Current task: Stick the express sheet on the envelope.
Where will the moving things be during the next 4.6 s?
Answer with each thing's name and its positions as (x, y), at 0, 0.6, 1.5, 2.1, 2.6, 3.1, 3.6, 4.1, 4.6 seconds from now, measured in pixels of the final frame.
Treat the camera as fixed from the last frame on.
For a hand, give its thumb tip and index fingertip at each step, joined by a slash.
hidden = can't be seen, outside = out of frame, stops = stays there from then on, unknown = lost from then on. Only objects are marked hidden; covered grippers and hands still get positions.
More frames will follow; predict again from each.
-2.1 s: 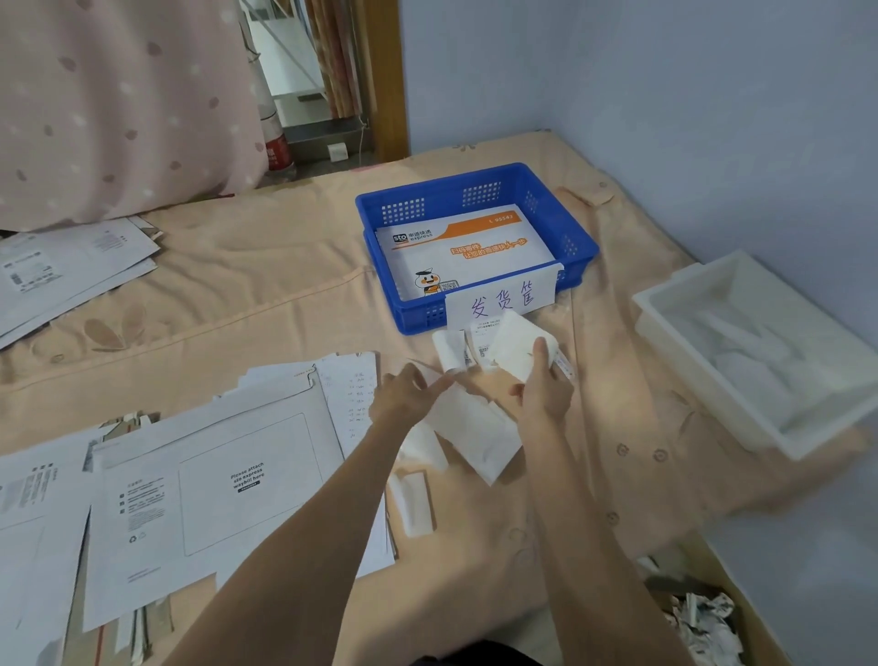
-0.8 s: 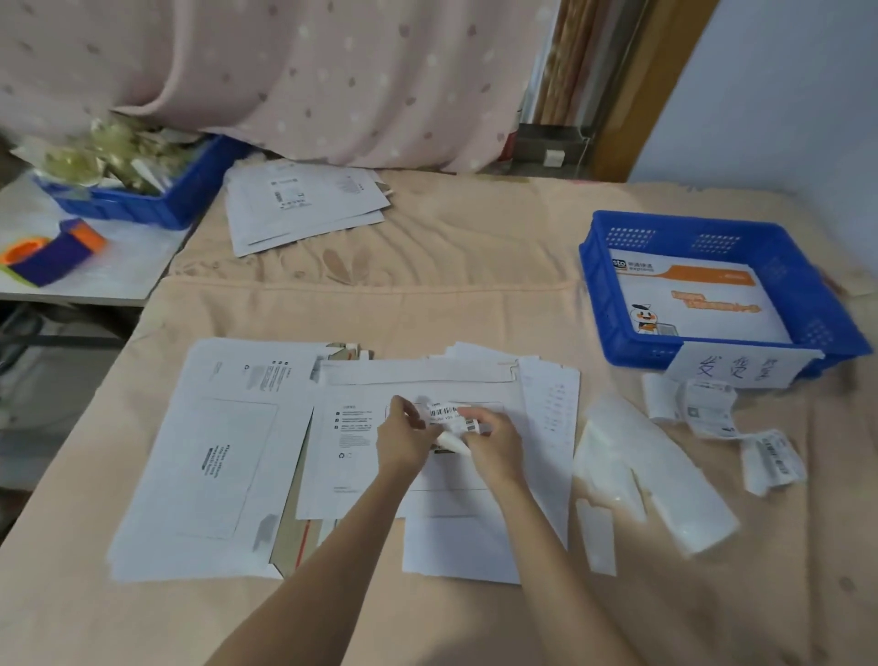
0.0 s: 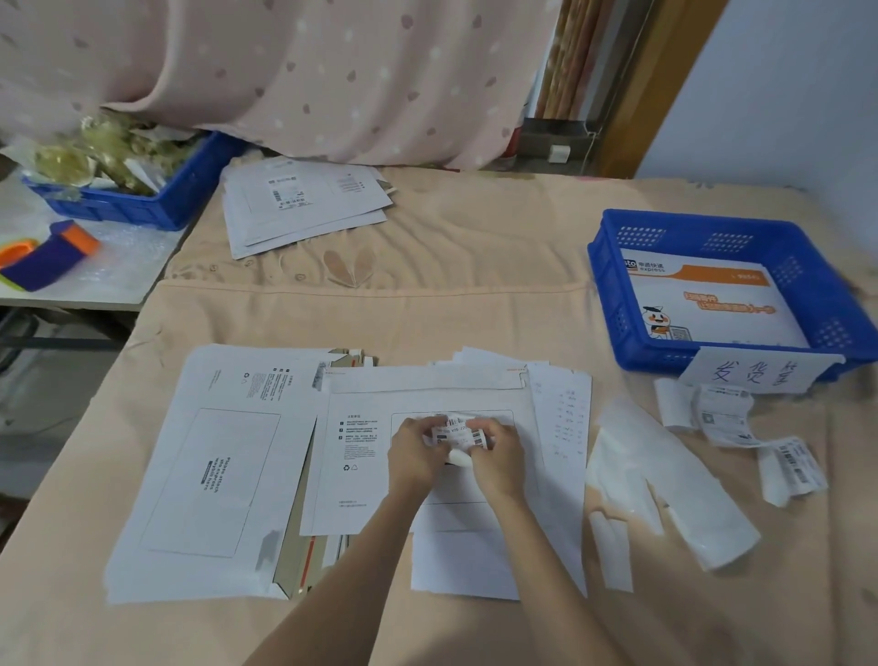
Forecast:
white express shipping label: (458, 437) (458, 433) (456, 441) (461, 443) (460, 448) (462, 457) stops
left hand: (446, 439)/(446, 416) (443, 440)/(448, 412) (444, 443)/(446, 412) (450, 449)/(447, 417) (445, 477)/(445, 416) (446, 498)/(442, 415) stops
right hand: (470, 451)/(463, 427) (473, 448)/(468, 412) (467, 453)/(473, 412) (477, 457)/(503, 423) (470, 483)/(485, 483) (460, 504)/(494, 472) (492, 496)/(495, 479) (480, 487)/(471, 419) (453, 468)/(476, 409)

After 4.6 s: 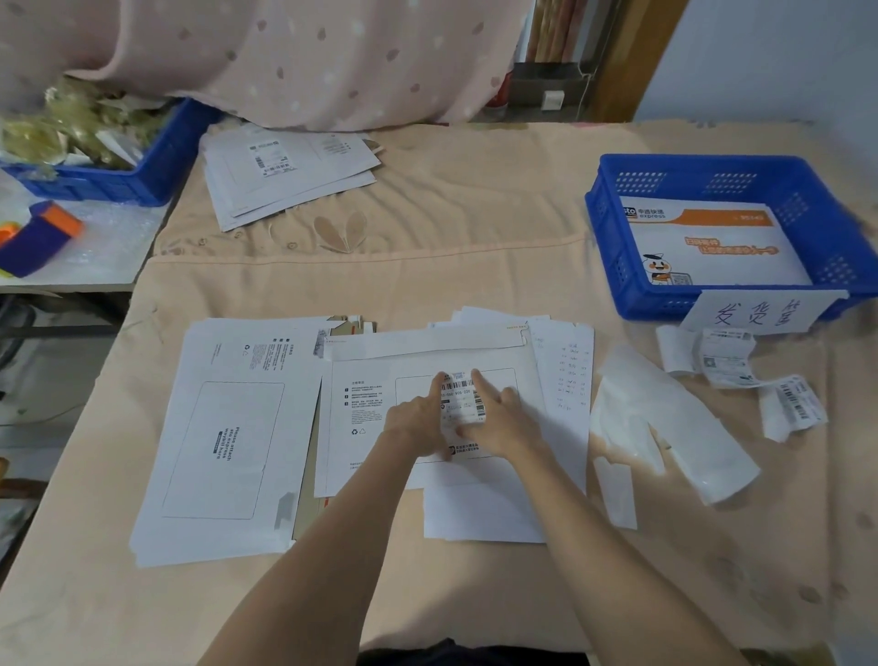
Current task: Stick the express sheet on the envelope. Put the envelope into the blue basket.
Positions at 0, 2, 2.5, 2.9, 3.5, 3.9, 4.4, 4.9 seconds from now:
white and orange cardboard express envelope: (429, 409) (445, 304) (455, 389) (500, 387) (688, 328) (758, 269) (734, 231) (705, 249)
left hand: (448, 455)/(441, 370) (397, 180)/(407, 211) (377, 356)/(349, 371) (419, 351)/(396, 361) (603, 275)/(586, 290) (682, 227)/(666, 236) (685, 221)/(652, 198) (657, 240)/(637, 213)
right hand: (457, 424)/(477, 367) (488, 351)/(476, 364) (538, 354)/(567, 361) (557, 382)/(608, 369) (779, 328)/(826, 313) (848, 260)/outside (803, 215)/(850, 201) (766, 238)/(813, 223)

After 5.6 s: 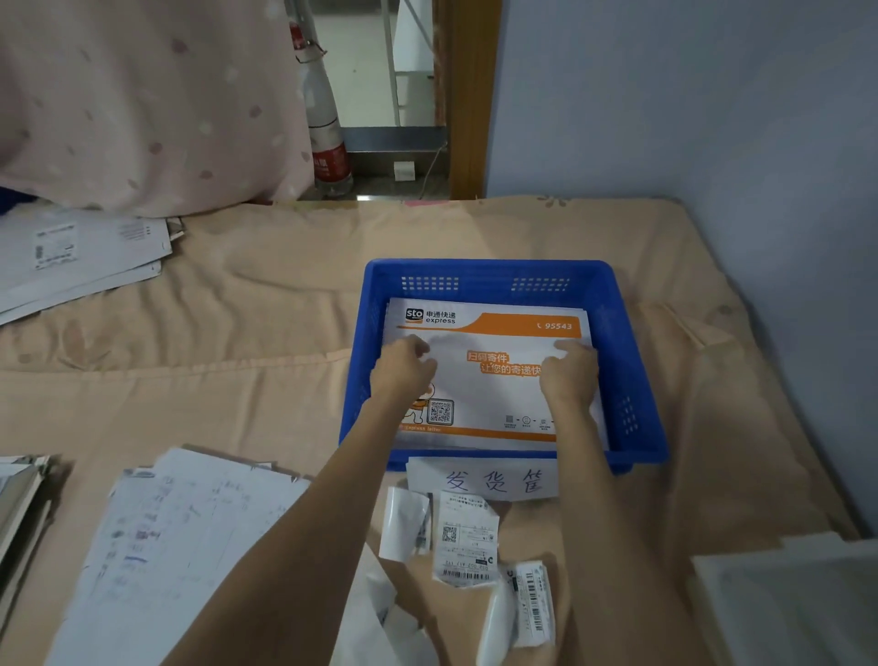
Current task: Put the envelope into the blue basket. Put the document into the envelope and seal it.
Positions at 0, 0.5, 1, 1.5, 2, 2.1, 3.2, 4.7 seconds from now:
white cardboard express envelope with brown flap: (16, 501) (16, 501) (16, 501) (16, 501) (16, 501) (16, 501) (103, 520) (134, 520)
left hand: (429, 359)/(425, 346) (285, 387)/(293, 376) (59, 491)/(67, 478) outside outside outside outside outside
right hand: (554, 358)/(559, 340) (468, 368)/(456, 362) (227, 444)/(213, 436) (17, 546)/(4, 543) outside outside (2, 552)/outside (0, 628)/(34, 600)

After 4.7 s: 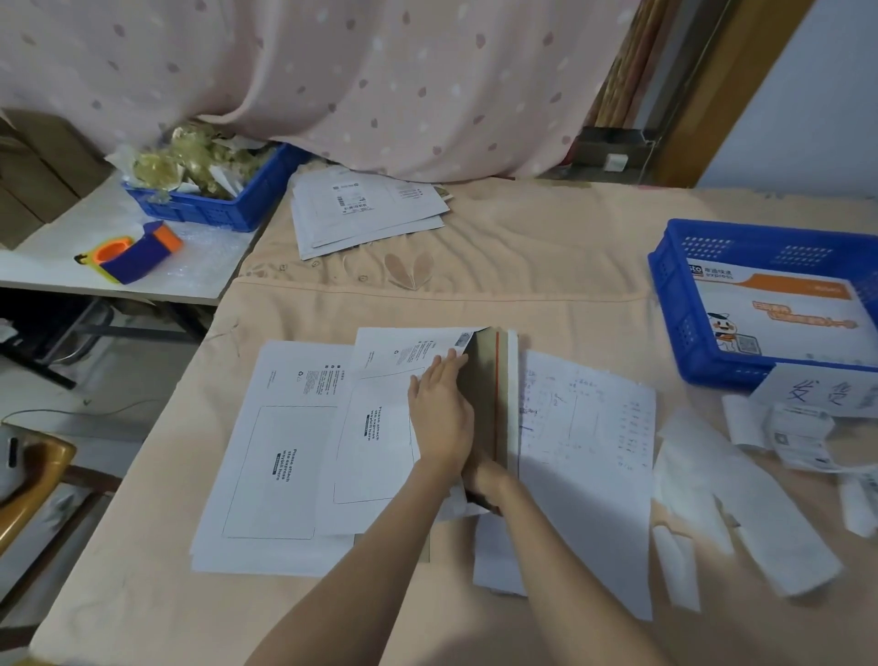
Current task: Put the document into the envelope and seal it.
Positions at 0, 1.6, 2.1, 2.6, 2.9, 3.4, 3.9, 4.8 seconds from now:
white cardboard express envelope with brown flap: (412, 428) (425, 423) (451, 412) (481, 420) (479, 414) (451, 401) (400, 412) (409, 418)
handwritten paper document: (573, 478) (573, 478) (573, 478) (573, 478) (576, 484) (591, 434) (589, 415) (533, 430)
left hand: (438, 401)/(460, 355) (440, 372)/(452, 341) (465, 373)/(490, 335) (499, 373)/(524, 346) (494, 365)/(519, 339) (467, 357)/(488, 329) (420, 365)/(435, 339) (425, 370)/(439, 336)

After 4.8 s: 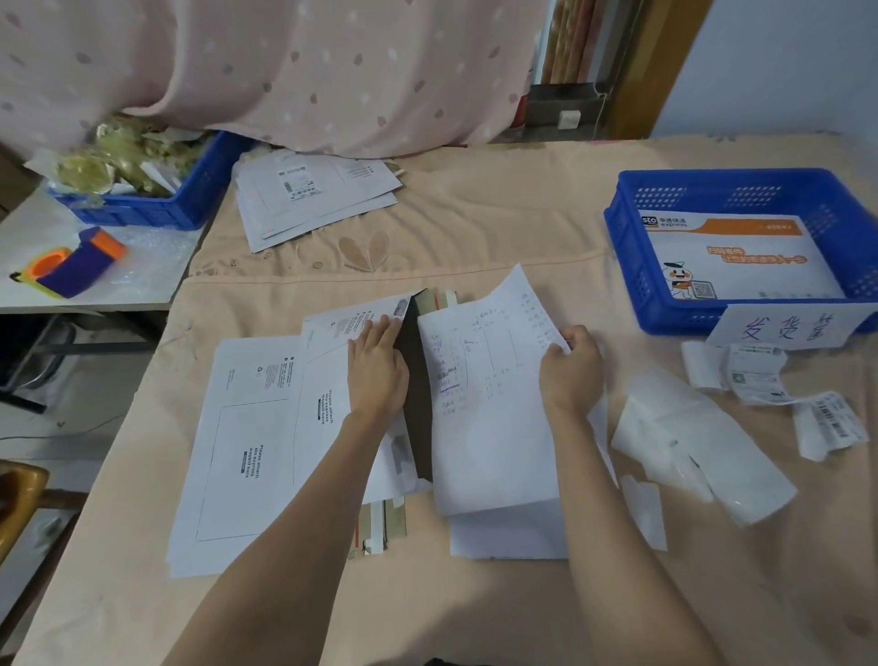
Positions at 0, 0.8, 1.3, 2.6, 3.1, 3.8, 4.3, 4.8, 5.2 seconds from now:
white cardboard express envelope with brown flap: (373, 401) (377, 404) (375, 405) (390, 400) (394, 399) (396, 397) (395, 397) (399, 398) (402, 397)
handwritten paper document: (497, 398) (487, 380) (489, 377) (454, 393) (452, 394) (449, 394) (444, 393) (451, 391) (444, 389)
left hand: (381, 351)/(393, 316) (398, 359)/(407, 318) (395, 357)/(405, 318) (408, 349)/(416, 309) (411, 350)/(419, 310) (412, 350)/(421, 310) (410, 347)/(418, 308) (413, 346)/(420, 309) (421, 344)/(426, 310)
right hand: (567, 351)/(560, 338) (549, 326)/(541, 320) (531, 353)/(544, 327) (459, 385)/(462, 378) (479, 387)/(478, 386) (465, 402)/(469, 392) (461, 411)/(465, 394) (471, 404)/(473, 388) (449, 408)/(451, 394)

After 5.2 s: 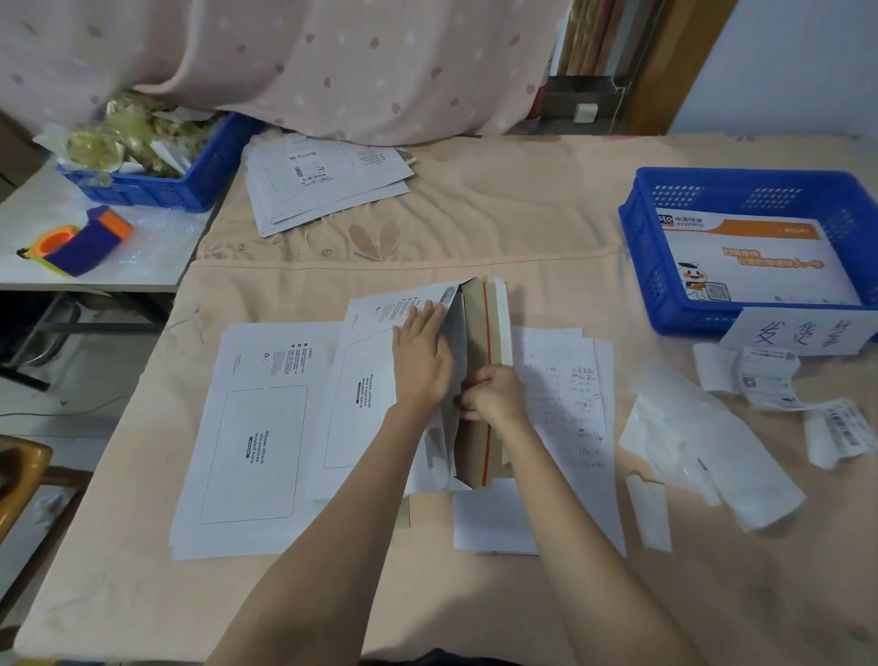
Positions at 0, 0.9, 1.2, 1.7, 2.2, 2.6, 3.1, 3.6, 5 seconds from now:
white cardboard express envelope with brown flap: (410, 389) (427, 387) (432, 363) (424, 372) (457, 390) (457, 404) (457, 409) (452, 409) (455, 431)
left hand: (431, 336)/(437, 301) (450, 336)/(440, 303) (438, 289)/(393, 247) (372, 303)/(354, 315) (388, 352)/(364, 369) (390, 374)/(343, 331) (415, 363)/(399, 342) (411, 360)/(407, 353) (394, 394)/(382, 351)
right hand: (458, 401)/(460, 387) (507, 384)/(501, 368) (507, 338)/(500, 318) (516, 346)/(522, 355) (534, 343)/(558, 333) (540, 357)/(553, 337) (502, 365)/(498, 351) (500, 363)/(499, 356) (475, 395)/(460, 375)

